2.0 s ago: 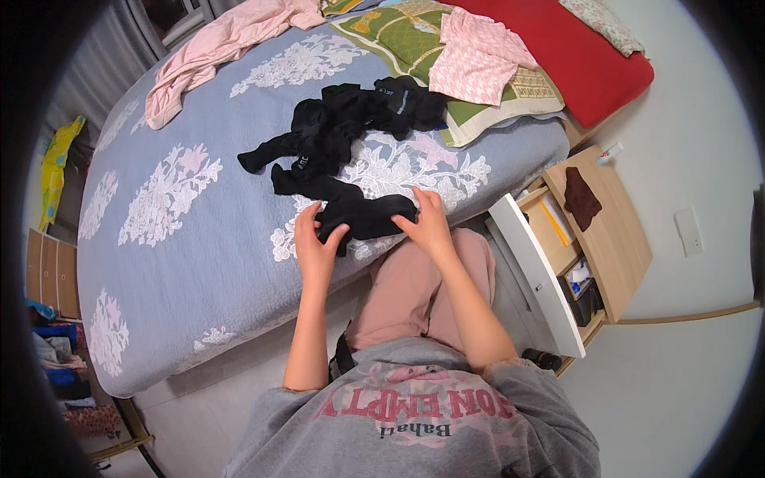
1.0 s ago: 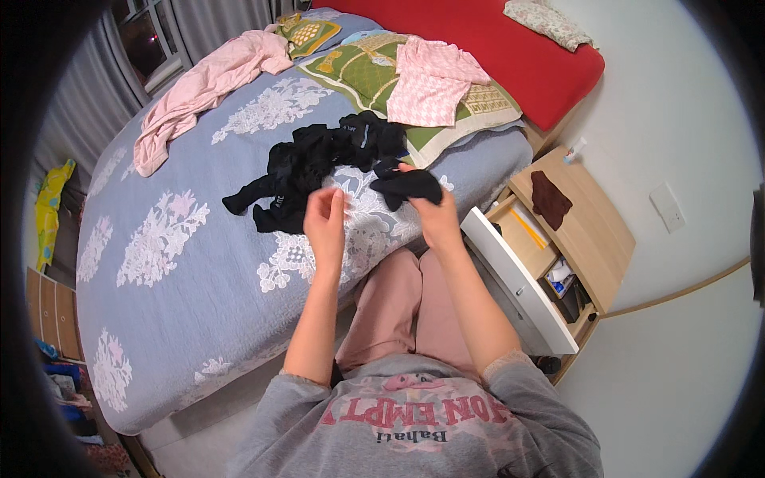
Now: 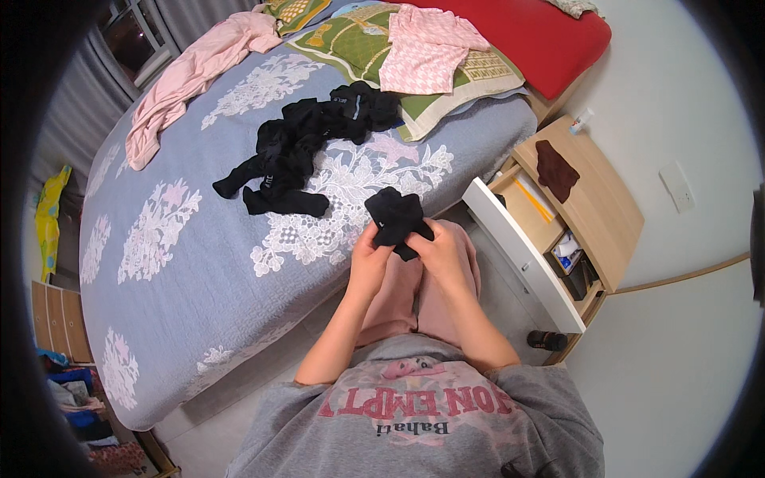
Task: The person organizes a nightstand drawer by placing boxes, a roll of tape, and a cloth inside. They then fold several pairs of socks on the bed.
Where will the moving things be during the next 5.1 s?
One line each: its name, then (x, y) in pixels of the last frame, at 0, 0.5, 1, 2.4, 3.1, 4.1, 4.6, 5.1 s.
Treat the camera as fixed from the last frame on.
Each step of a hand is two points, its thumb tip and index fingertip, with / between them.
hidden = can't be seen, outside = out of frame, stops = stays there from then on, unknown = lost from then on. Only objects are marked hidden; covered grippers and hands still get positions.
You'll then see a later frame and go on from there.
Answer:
pair of black socks: (397, 217) (388, 217) (400, 217) (394, 223) (403, 233) (421, 258) (419, 260) (412, 251)
left hand: (396, 237)/(392, 213) (388, 226)/(381, 206) (407, 242)/(398, 213) (408, 244)/(391, 207) (408, 249)/(394, 213) (376, 251)/(379, 230) (382, 239)/(380, 230) (350, 232)/(366, 231)
right hand: (405, 236)/(405, 229) (404, 253)/(404, 235) (414, 230)/(420, 224) (415, 246)/(414, 208) (420, 255)/(413, 233) (473, 239)/(445, 246) (483, 237)/(447, 247) (465, 233)/(444, 233)

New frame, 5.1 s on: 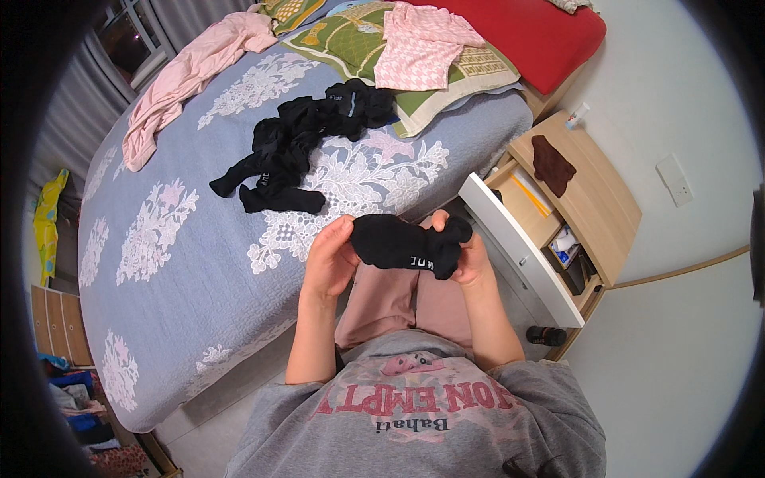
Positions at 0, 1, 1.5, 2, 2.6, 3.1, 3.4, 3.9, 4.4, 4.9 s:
pair of black socks: (409, 245) (409, 220) (390, 221) (394, 232) (417, 237) (429, 232) (425, 226) (430, 225) (530, 195) (517, 205)
left hand: (347, 227)/(363, 226) (416, 250)/(401, 205) (396, 236)/(380, 211) (392, 238)/(391, 223) (414, 250)/(410, 228) (419, 245)/(396, 209) (413, 240)/(401, 216) (411, 244)/(401, 220) (410, 237)/(414, 207) (385, 233)/(390, 218)
right hand: (461, 226)/(440, 227) (415, 236)/(410, 223) (401, 243)/(395, 221) (417, 233)/(415, 226) (425, 229)/(422, 226) (442, 237)/(439, 227) (431, 232)/(437, 218) (446, 224)/(436, 227) (523, 206)/(519, 211) (514, 212)/(512, 211)

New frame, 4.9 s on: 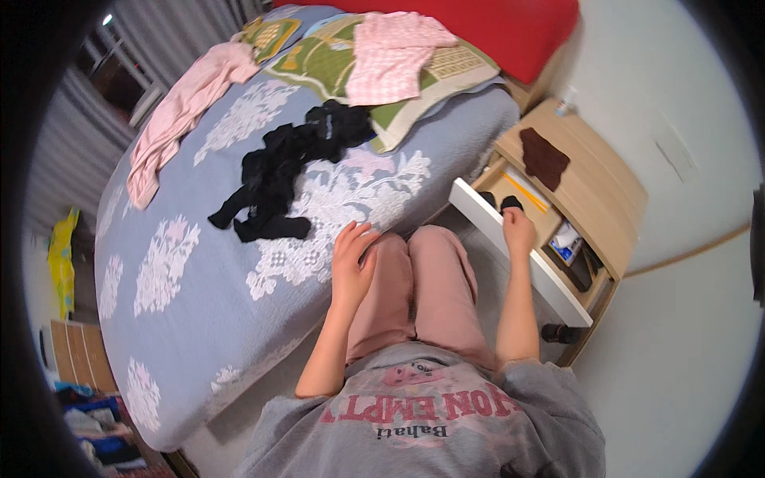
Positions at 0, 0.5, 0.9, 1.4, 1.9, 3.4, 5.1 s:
black sock with white lettering: (275, 227) (274, 227) (335, 246) (334, 242) (303, 234) (295, 233) (299, 261)
black sock with white lettering: (265, 203) (265, 203) (265, 203) (265, 203) (265, 203) (310, 268) (285, 270)
left hand: (371, 251)/(374, 236) (301, 238)/(299, 221) (311, 231)/(315, 224) (283, 245)/(280, 236) (261, 257)/(257, 248) (290, 279)/(287, 277) (291, 271)/(281, 261)
right hand: (510, 212)/(508, 210) (461, 207)/(454, 205) (370, 249)/(365, 211) (386, 236)/(378, 210) (333, 206)/(327, 202) (338, 242)/(340, 235) (309, 266)/(291, 246)

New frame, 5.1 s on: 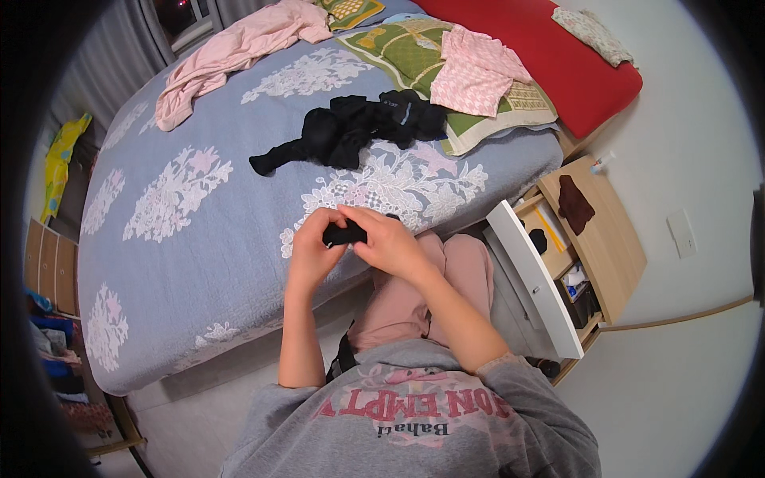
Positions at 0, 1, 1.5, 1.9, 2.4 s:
black sock with white lettering: (356, 229) (398, 249) (409, 238) (422, 238) (420, 231)
black sock with white lettering: (347, 233) (399, 249) (409, 238) (422, 238) (420, 231)
left hand: (340, 238)/(335, 224) (392, 236)/(394, 226) (398, 226)/(397, 219) (422, 236)/(417, 236) (426, 243)/(423, 228)
right hand: (363, 238)/(352, 212) (427, 294)/(413, 282) (442, 256)/(434, 262) (443, 278)/(437, 248) (445, 262)/(442, 245)

